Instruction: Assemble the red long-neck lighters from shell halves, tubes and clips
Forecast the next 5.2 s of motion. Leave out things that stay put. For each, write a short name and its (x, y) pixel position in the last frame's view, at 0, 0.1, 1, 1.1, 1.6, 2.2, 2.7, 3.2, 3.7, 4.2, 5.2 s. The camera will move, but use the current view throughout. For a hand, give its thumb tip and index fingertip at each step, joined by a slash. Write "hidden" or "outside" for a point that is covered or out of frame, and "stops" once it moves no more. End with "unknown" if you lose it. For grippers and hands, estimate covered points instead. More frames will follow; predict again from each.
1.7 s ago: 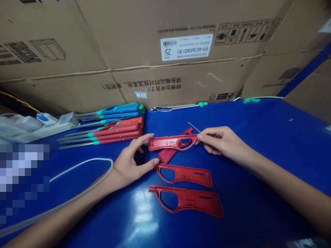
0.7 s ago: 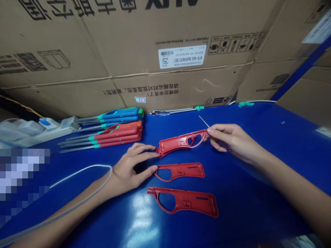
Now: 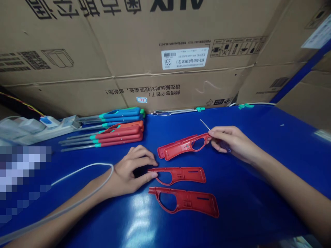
red lighter shell half with green button: (186, 145) (190, 146) (179, 157) (178, 158) stops
small screwdriver with dark red handle: (209, 129) (213, 128) (205, 142) (205, 142) (206, 143) stops
left hand: (156, 173)/(159, 168) (156, 173)/(159, 167) (153, 167)/(159, 158) (153, 165)/(160, 156) (150, 164)/(160, 159) (155, 176)/(161, 159) (152, 193)/(156, 188) (150, 191)/(155, 190) (148, 187)/(153, 184) (146, 174)/(149, 172) (146, 175)/(150, 173)
right hand: (208, 132)/(210, 141) (210, 131)/(212, 141) (200, 147)/(201, 150) (201, 147)/(202, 150) (202, 153)/(203, 151) stops

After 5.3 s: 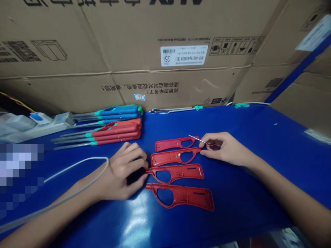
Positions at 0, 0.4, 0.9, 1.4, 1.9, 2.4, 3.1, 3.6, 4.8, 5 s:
left hand: (145, 173)/(149, 171) (145, 173)/(148, 172) (144, 172)/(147, 171) (145, 173)/(148, 171) (143, 174)/(148, 172) (144, 186)/(147, 184) (142, 183)/(146, 183) (145, 174)/(148, 173) (145, 168)/(147, 171) (145, 168)/(148, 170)

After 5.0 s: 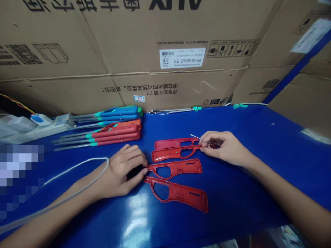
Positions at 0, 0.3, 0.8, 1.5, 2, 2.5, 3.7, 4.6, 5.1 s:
left hand: (145, 168)/(148, 170) (145, 168)/(148, 169) (145, 168)/(148, 169) (144, 180)/(147, 179) (145, 178)/(147, 179) (144, 177)/(146, 177) (145, 169)/(147, 170) stops

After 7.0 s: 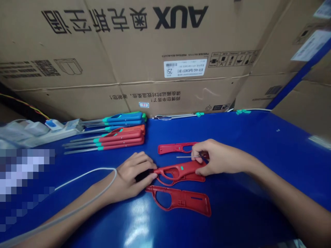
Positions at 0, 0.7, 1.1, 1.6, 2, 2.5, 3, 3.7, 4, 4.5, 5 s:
red lighter shell half with green button: (180, 170) (178, 173) (178, 173) (177, 174) (177, 174) (231, 122) (220, 121) (230, 127) stops
red slotted lighter shell half: (179, 199) (179, 199) (179, 199) (179, 199) (179, 199) (179, 199) (177, 169) (178, 174) (179, 174) (177, 172) (176, 175)
pinkish-red lighter shell half: (178, 147) (178, 147) (178, 147) (178, 147) (178, 147) (178, 147) (178, 147) (178, 147) (175, 155) (175, 152) (172, 155)
small screwdriver with dark red handle: (194, 157) (191, 165) (190, 165) (190, 166) (190, 167) (251, 119) (224, 124) (202, 138) (198, 142) (193, 151) (192, 151)
left hand: (154, 173)/(159, 172) (151, 173)/(155, 172) (150, 174)/(154, 173) (149, 175)/(153, 174) (150, 175)/(153, 174) (154, 198)/(158, 177) (156, 182)/(156, 177) (150, 178)/(156, 174) (150, 176)/(158, 174) stops
right hand: (201, 171)/(204, 163) (199, 181)/(202, 171) (200, 181)/(203, 171) (200, 181)/(202, 172) (200, 181)/(201, 173) (243, 127)/(257, 124) (217, 132)/(231, 131) (194, 148)/(208, 143) (192, 152)/(206, 146) (195, 156)/(203, 154) (186, 162)/(199, 155)

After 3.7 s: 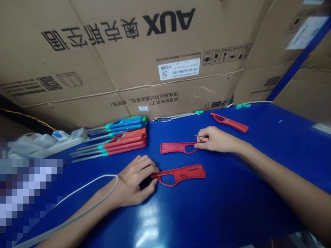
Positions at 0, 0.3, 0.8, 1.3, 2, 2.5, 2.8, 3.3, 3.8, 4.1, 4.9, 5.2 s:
red lighter shell half with green button: (231, 123) (231, 123) (231, 123) (231, 123) (231, 123) (231, 123) (231, 123) (231, 123) (231, 123) (222, 119) (208, 133) (208, 132)
red slotted lighter shell half: (181, 174) (182, 173) (180, 172) (180, 175) (182, 176) (181, 175) (180, 174) (183, 172) (183, 174) (181, 174) (178, 164) (179, 163)
pinkish-red lighter shell half: (180, 147) (177, 155) (176, 152) (174, 155) (172, 153) (172, 152) (171, 147) (178, 145) stops
small screwdriver with dark red handle: (202, 136) (199, 140) (195, 150) (193, 150) (192, 149) (192, 148) (192, 146) (194, 141) (198, 141) (224, 117) (210, 125) (209, 124)
left hand: (155, 179)/(160, 175) (154, 178)/(161, 175) (154, 176)/(158, 175) (153, 176)/(159, 173) (155, 182)/(158, 179) (155, 182)/(156, 179) (155, 180)/(158, 177) (156, 179)/(161, 173) (155, 179)/(159, 177) (155, 178)/(159, 175) (154, 172)/(155, 171) (156, 174)/(157, 171)
right hand: (196, 146)/(209, 140) (194, 151)/(207, 144) (197, 155)/(204, 152) (189, 162)/(200, 153) (189, 157)/(200, 154) (191, 157)/(199, 153) (194, 154)/(200, 151) (199, 149)/(202, 148) (200, 145)/(208, 145) (219, 121)/(227, 123) (203, 130)/(211, 131) (203, 124)/(208, 126)

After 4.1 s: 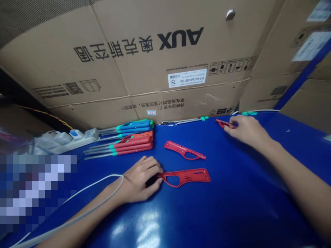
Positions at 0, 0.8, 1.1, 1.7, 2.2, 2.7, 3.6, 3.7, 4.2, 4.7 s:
red lighter shell half with green button: (228, 125) (213, 139) (213, 138) (205, 139) (203, 140) (199, 138) (199, 138) (199, 138) (207, 135) (215, 131)
red slotted lighter shell half: (186, 176) (183, 167) (184, 166) (185, 167) (185, 167) (185, 173) (185, 175) (184, 177) (185, 178) (187, 178)
small screwdriver with dark red handle: (229, 124) (215, 131) (214, 130) (212, 129) (206, 139) (199, 152) (201, 150) (200, 151) (209, 140) (217, 133)
left hand: (161, 178)/(164, 177) (160, 173)/(160, 172) (162, 175)/(162, 172) (161, 173)/(162, 172) (160, 173)/(161, 172) (160, 172)/(163, 169) (159, 169)/(162, 170) (159, 169)/(162, 170) (162, 173)/(165, 169) (161, 172)/(164, 170)
right hand: (225, 128)/(232, 130) (208, 135)/(216, 137) (208, 130)/(213, 132) (206, 144)/(209, 135) (205, 143)/(205, 141) (200, 156)/(198, 154) (205, 155)/(200, 153) (204, 155)/(200, 153) (213, 141)/(209, 138) (216, 135)/(215, 136)

